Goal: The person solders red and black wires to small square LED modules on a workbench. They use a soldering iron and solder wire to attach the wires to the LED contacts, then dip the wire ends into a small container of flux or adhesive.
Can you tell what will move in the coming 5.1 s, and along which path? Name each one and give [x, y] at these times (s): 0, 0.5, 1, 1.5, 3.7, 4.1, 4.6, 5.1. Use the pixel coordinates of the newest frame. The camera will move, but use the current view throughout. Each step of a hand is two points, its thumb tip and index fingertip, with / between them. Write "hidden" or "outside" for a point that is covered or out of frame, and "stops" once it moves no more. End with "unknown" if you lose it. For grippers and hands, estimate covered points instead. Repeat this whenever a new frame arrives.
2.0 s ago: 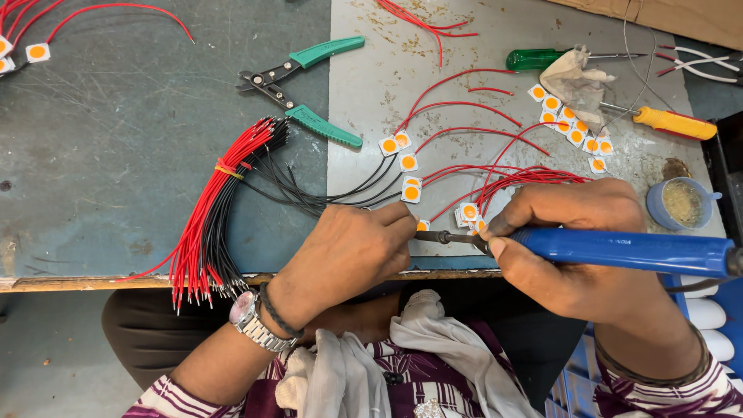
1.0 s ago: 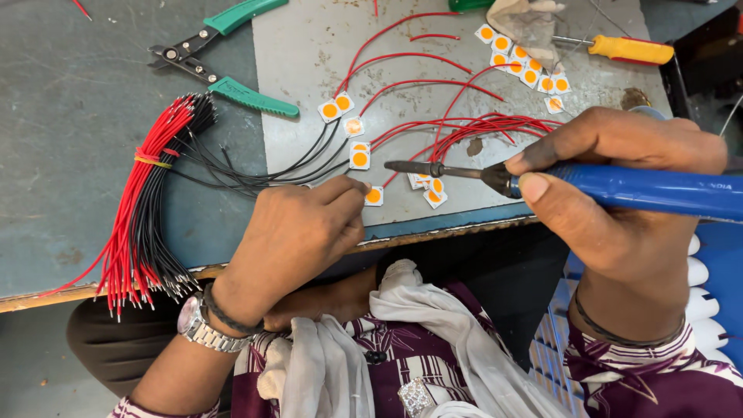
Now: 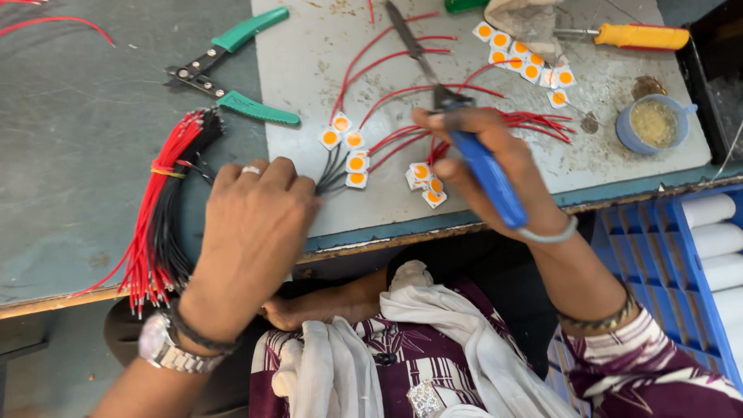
blue soldering iron: [461, 131] [396, 111] [417, 97] [446, 74] hidden hidden hidden hidden
bunch of LED modules with red and black wires: [347, 150] [348, 128] [141, 105] outside hidden hidden hidden hidden
banded bundle of red and black wires: [163, 197] [163, 197] [163, 197] [163, 197] [341, 306] [369, 313] [359, 321] [344, 322]
left hand: [309, 209]/[295, 201] [316, 159]/[301, 165] unknown
right hand: [429, 173]/[440, 121] [394, 149]/[382, 96] [408, 133]/[408, 77] [417, 117]/[430, 60] unknown

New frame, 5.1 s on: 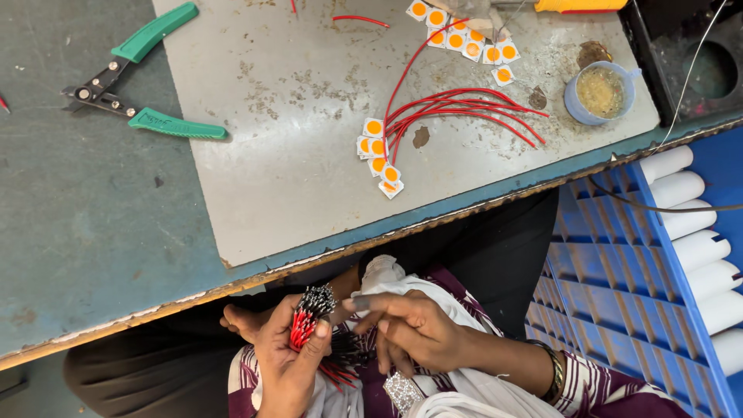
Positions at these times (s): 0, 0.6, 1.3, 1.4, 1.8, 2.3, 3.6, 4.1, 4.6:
banded bundle of red and black wires: [316, 330] [183, 381] [301, 338] [304, 336] [298, 319] [305, 315] [287, 336] [362, 323] [332, 332]
small bunch of black wires: hidden hidden hidden hidden hidden hidden [316, 304] [396, 277] [361, 291]
left hand: [326, 323]/[321, 307] [208, 380]/[187, 356] [304, 341]/[299, 314] [307, 341]/[307, 312] [297, 322]/[298, 300] [305, 315]/[307, 299] [306, 329]/[298, 317] [373, 306]/[355, 296] [345, 320]/[334, 314]
right hand: [390, 323]/[351, 303] [359, 332]/[347, 319] [334, 340]/[315, 293] [324, 343]/[303, 294] [319, 323]/[305, 290] [304, 296]/[305, 294] [320, 303]/[300, 305] [392, 287]/[375, 287] [361, 301]/[347, 300]

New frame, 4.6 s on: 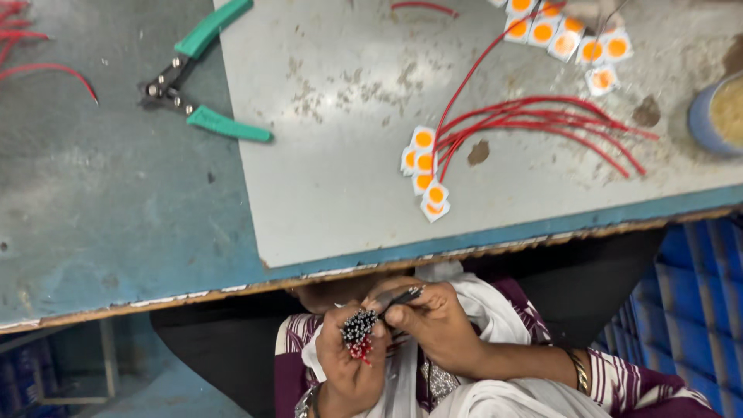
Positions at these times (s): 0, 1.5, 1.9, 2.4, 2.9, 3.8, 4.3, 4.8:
banded bundle of red and black wires: [361, 334] [141, 188] stops
small bunch of black wires: [392, 302] [417, 287] [423, 283] [419, 287] [421, 286] stops
left hand: [374, 327]/[364, 318] [398, 309]/[418, 288] [409, 304]/[426, 278] [418, 299]/[438, 279] [417, 299]/[436, 286] [419, 296]/[426, 295] [423, 301]/[427, 302] [421, 298]/[428, 290]
right hand: [391, 314]/[378, 308] [414, 303]/[401, 289] [430, 280]/[442, 227] [423, 283]/[424, 246] [429, 295]/[419, 267] [433, 283]/[420, 270] [433, 288]/[420, 276] [434, 283]/[414, 271]

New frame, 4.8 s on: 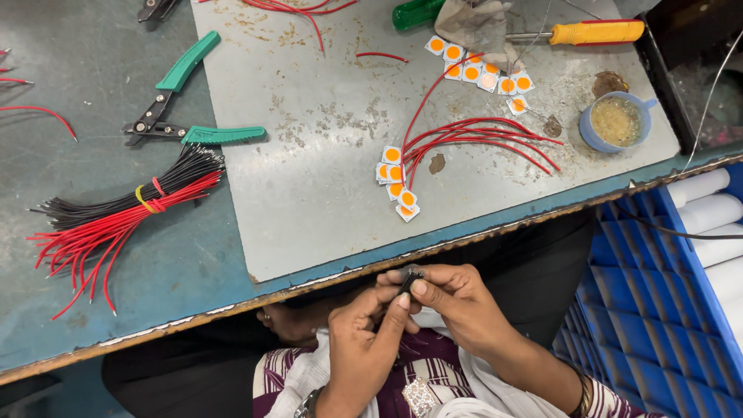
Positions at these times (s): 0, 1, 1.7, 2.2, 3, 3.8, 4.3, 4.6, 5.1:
small bunch of black wires: [407, 287] [405, 298] [416, 308] [413, 321] [430, 336] [418, 301] [415, 318] [423, 319] [430, 313]
small blue cup of flux: [615, 122] [615, 122] [615, 122] [615, 122] [615, 122] [638, 198] [456, 289] [454, 298] [452, 299]
left hand: [405, 300]/[410, 293] [403, 309]/[406, 303] [416, 317]/[415, 308] [423, 321]/[412, 314] [435, 338]/[429, 323] [418, 306]/[428, 317] [416, 321]/[409, 342] [424, 322]/[414, 346] [432, 313]/[418, 339]
right hand: [415, 284]/[395, 278] [419, 298]/[410, 302] [425, 310]/[406, 303] [415, 330]/[403, 322] [478, 322]/[456, 319] [584, 223]/[663, 176] [453, 316]/[489, 251] [453, 325]/[497, 268] [455, 326]/[501, 268]

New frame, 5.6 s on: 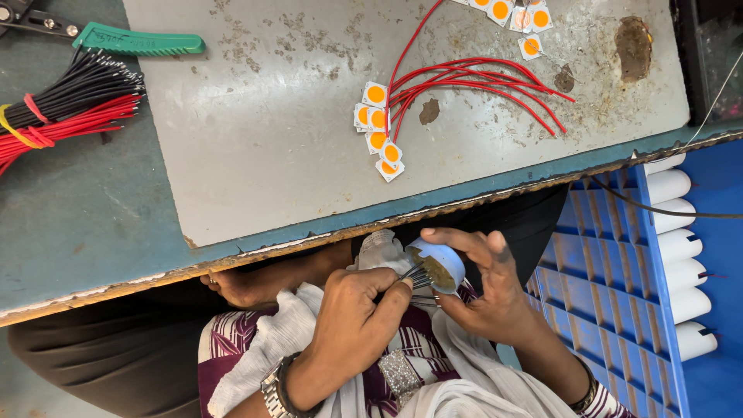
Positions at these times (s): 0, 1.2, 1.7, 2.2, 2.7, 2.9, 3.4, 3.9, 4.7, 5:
left hand: [406, 282]/[384, 309] [400, 290]/[408, 277] [412, 281]/[411, 283] [403, 277]/[385, 292] stops
right hand: [433, 287]/[497, 232] [438, 290]/[508, 212] [434, 290]/[504, 214] [433, 291]/[498, 217] [425, 293]/[486, 222] [433, 288]/[497, 217] [433, 282]/[511, 214] [429, 291]/[496, 225] [434, 283]/[506, 217] [434, 284]/[509, 217]

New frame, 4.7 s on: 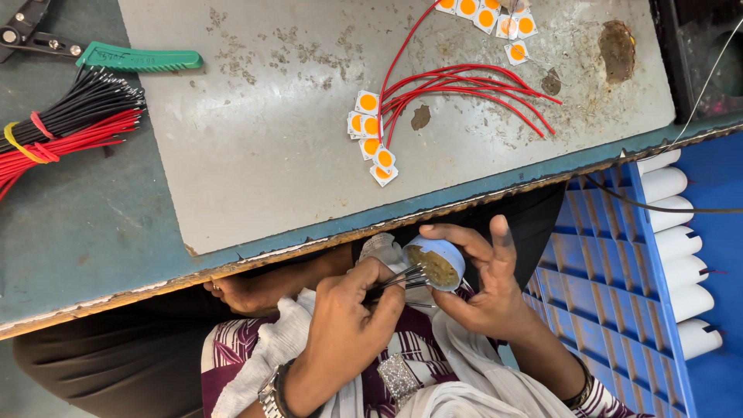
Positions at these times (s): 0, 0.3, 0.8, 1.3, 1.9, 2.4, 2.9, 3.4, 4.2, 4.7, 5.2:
small blue cup of flux: [434, 264] [436, 263] [434, 266] [429, 269] [421, 276] [426, 270] [420, 276] [429, 267] [428, 271] stops
right hand: [433, 286]/[502, 217] [434, 286]/[505, 217] [432, 289]/[503, 220] [431, 289]/[497, 223] [423, 300]/[482, 229] [428, 289]/[492, 224] [421, 299]/[480, 231] [428, 286]/[495, 227] [429, 291]/[496, 228] [428, 287]/[493, 224] [428, 295]/[491, 228]

